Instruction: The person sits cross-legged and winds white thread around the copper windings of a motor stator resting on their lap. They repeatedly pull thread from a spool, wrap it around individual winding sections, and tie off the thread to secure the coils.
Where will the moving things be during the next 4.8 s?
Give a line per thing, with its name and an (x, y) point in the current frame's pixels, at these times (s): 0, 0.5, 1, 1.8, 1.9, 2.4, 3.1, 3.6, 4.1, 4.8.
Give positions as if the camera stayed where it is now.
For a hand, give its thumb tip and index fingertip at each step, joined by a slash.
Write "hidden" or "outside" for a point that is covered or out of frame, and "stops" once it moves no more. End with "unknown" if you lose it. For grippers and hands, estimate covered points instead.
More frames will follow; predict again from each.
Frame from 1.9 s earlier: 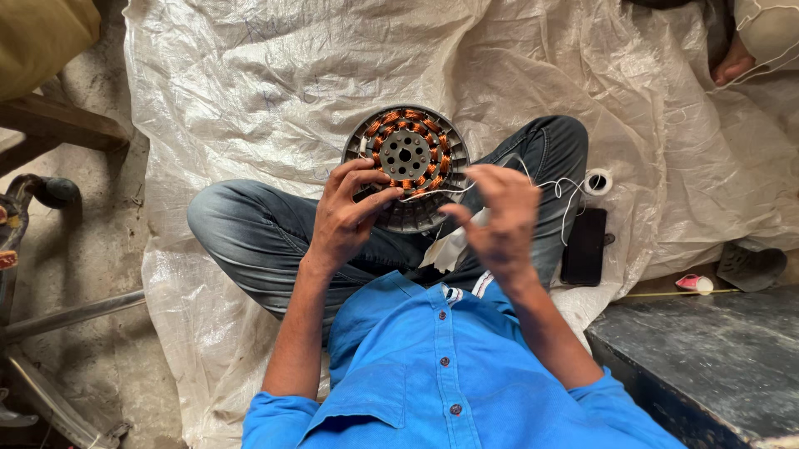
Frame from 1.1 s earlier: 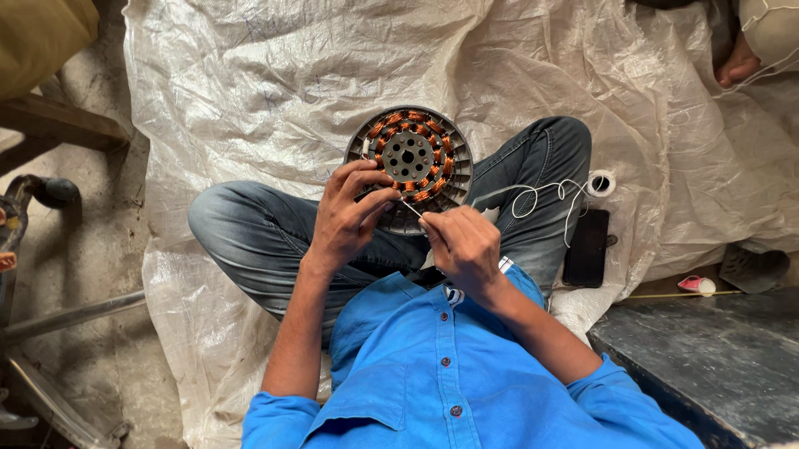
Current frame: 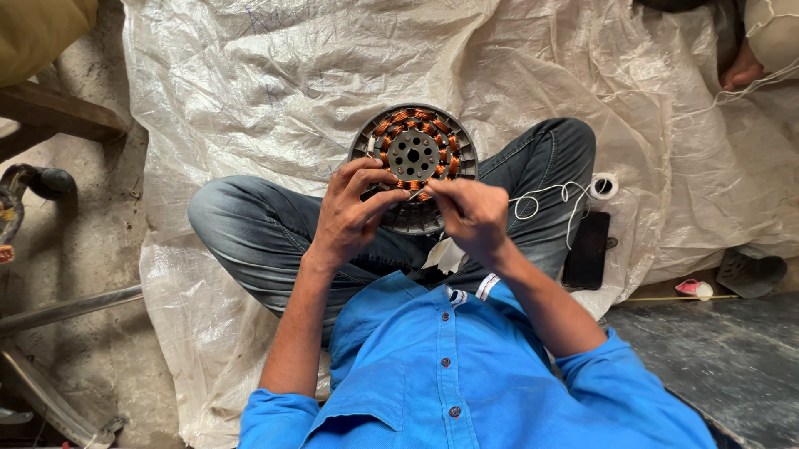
white thread: (512, 200) (509, 199) (474, 242) (449, 279) (461, 258) (411, 290) (320, 284) (314, 255) (309, 278) (313, 271)
left hand: (385, 208)/(405, 194) (392, 209)/(401, 195) (438, 280)/(442, 262) (437, 291)/(446, 296) (413, 281)/(422, 289) (413, 315)/(399, 275) (250, 278)/(202, 265) (149, 254)/(190, 251) (413, 309)/(408, 298) (376, 289)/(391, 266)
right hand: (431, 190)/(433, 184) (425, 170)/(430, 166) (445, 285)/(449, 274) (477, 282)/(480, 271) (521, 246)/(522, 235) (442, 302)/(440, 296) (448, 292)/(454, 282) (483, 254)/(483, 246) (421, 296)/(423, 287) (427, 334)/(425, 323)

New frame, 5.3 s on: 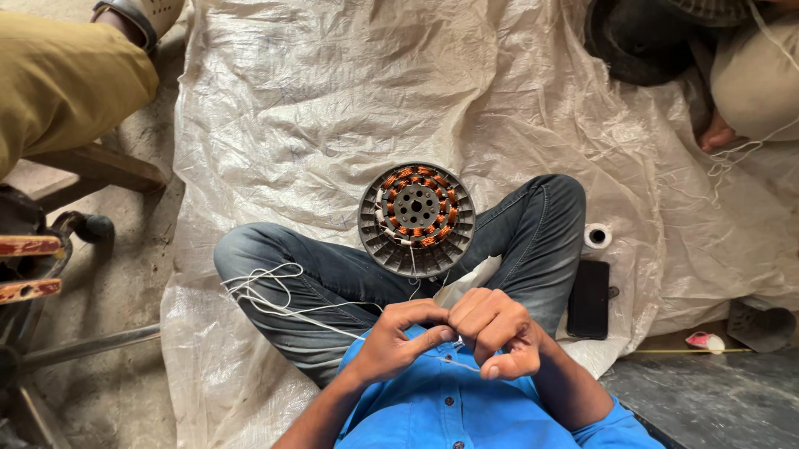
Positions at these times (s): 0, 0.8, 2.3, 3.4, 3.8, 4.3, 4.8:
white thread: (331, 322) (309, 307) (326, 300) (308, 294) (309, 294) (309, 292) (328, 291)
thin copper wire needle: hidden (418, 283) (441, 269) (424, 226) (418, 226) (412, 233) (417, 241)
left hand: (449, 337)/(452, 324) (405, 292)/(410, 276) (419, 289)/(422, 294) (398, 257)/(391, 255) (411, 258)/(394, 245) (411, 263)/(405, 260) (379, 296)/(377, 296)
right hand: (491, 374)/(491, 360) (426, 290)/(420, 285) (457, 264)/(459, 259) (432, 229)/(435, 228) (424, 216)/(424, 216) (417, 226)/(419, 218) (424, 240)/(422, 219)

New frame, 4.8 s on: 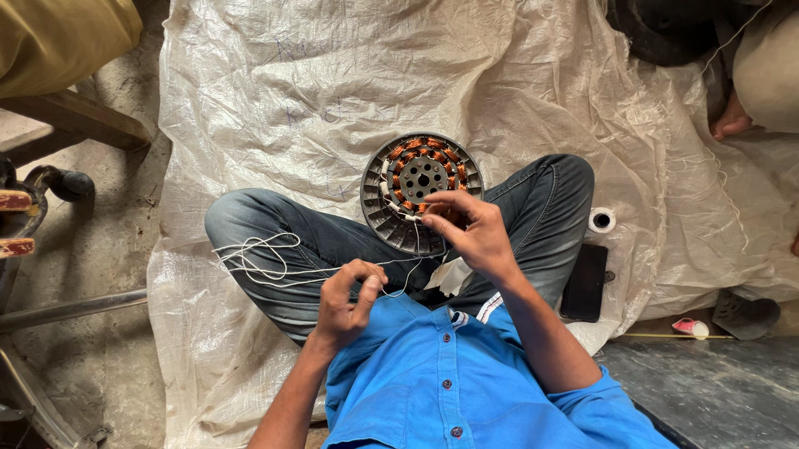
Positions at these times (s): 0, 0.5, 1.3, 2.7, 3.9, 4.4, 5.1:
white thread: (325, 271) (339, 268) (380, 285) (487, 242) (422, 238) (425, 253) (423, 246)
thin copper wire needle: (421, 222) (425, 250) hidden (778, 299) hidden hidden hidden
left hand: (377, 277)/(376, 278) (378, 287)/(371, 290) (423, 273)/(417, 269) (396, 274)/(409, 260) (345, 271)/(380, 263) (404, 321)/(402, 302) (355, 226)/(347, 208)
right hand: (427, 221)/(426, 199) (425, 257)/(426, 231) (385, 323)/(390, 311) (741, 282)/(726, 262) (492, 301)/(495, 292) (514, 261)/(529, 245) (458, 307)/(463, 294)

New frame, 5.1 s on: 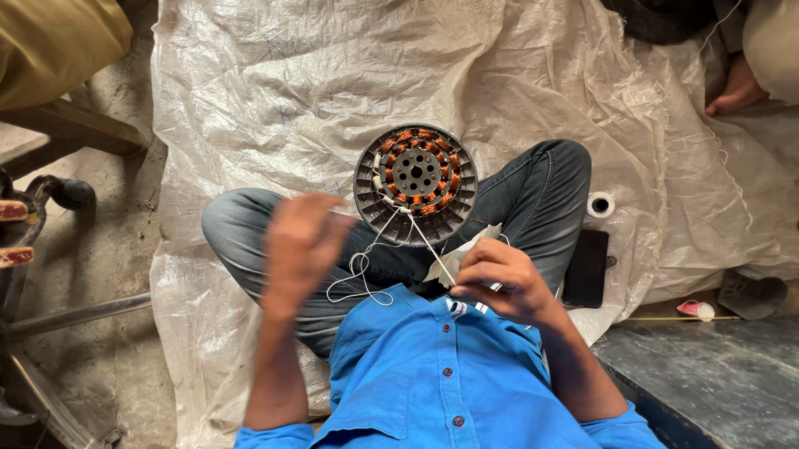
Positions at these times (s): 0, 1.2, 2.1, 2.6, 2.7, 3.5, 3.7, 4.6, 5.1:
white thread: (418, 237) (495, 255) (411, 256) (461, 233) (429, 238) (511, 245) (503, 247) (427, 228) (426, 218)
left hand: (349, 220)/(341, 202) (391, 205)/(400, 201) (349, 356)/(371, 318) (393, 237)/(418, 228) (397, 229)/(420, 218) (421, 210)/(454, 207) (421, 210)/(449, 199) (400, 203)/(403, 187) (404, 236)/(414, 213)
right hand: (455, 297)/(459, 284) (680, 351)/(666, 343) (439, 330)/(434, 332) (457, 251)/(473, 237) (434, 243)/(437, 218) (554, 231)/(564, 200) (522, 220)/(525, 207) (421, 204)/(424, 195) (420, 193)/(426, 185)

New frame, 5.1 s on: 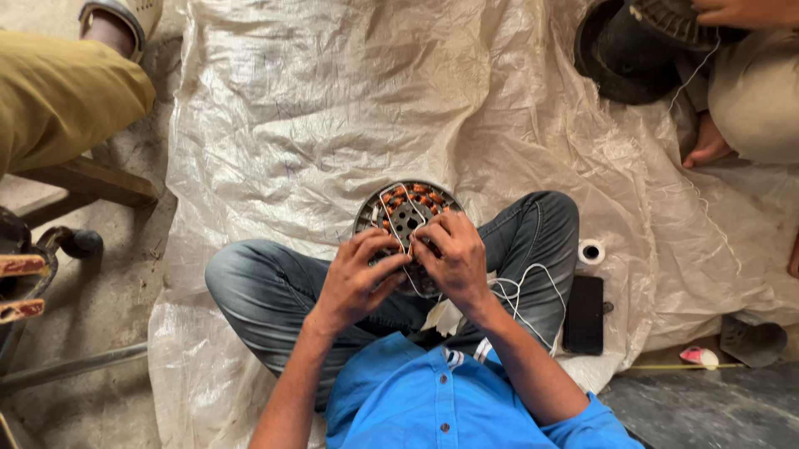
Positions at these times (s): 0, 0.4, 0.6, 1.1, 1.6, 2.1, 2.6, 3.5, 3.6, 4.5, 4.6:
white thread: (418, 262) (421, 260) (421, 252) (502, 260) (505, 272) (496, 295) (504, 294) (483, 329) (475, 330) (455, 351) (455, 353)
left hand: (398, 279)/(407, 258) (383, 273)/(401, 256) (386, 275)/(404, 259) (383, 272)/(405, 258) (399, 275)/(400, 260) (393, 273)/(397, 258) (402, 303)/(414, 290) (444, 343)/(442, 333) (453, 333)/(451, 315) (417, 308)/(417, 300) (415, 305)/(413, 299)
right hand: (412, 239)/(417, 231) (405, 288)/(421, 278) (407, 289)/(411, 279) (630, 249)/(642, 246) (427, 289)/(432, 283) (420, 326)/(421, 323) (425, 357)/(428, 349) (470, 267)/(468, 262) (477, 273)/(476, 267) (449, 309)/(449, 299) (449, 310)/(449, 303)

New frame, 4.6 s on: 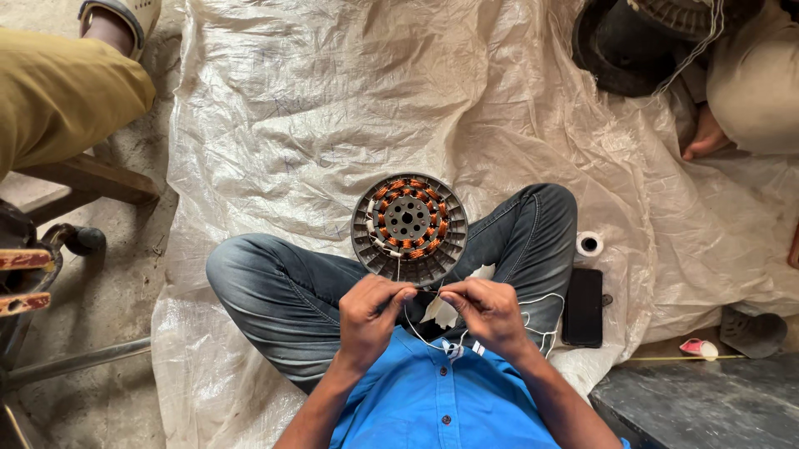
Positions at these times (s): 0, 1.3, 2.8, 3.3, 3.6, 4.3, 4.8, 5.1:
white thread: (449, 339) (446, 331) (449, 333) (455, 325) (456, 322) (461, 316) (408, 300) (420, 313)
thin copper wire needle: (428, 292) (427, 282) (427, 232) (415, 230) (410, 238) hidden hidden hidden
left hand: (411, 292)/(408, 287) (414, 287)/(420, 287) (431, 292)/(434, 286) (422, 284)/(417, 274) (418, 271)/(411, 254) (421, 275)/(429, 263) (438, 305)/(441, 293) (458, 334)/(468, 328)
right hand: (444, 298)/(444, 291) (436, 285)/(437, 274) (436, 235)/(435, 228) (422, 229)/(422, 220) (416, 234)/(416, 224) (420, 235)/(420, 217) (403, 402)/(383, 389) (425, 415)/(399, 385)

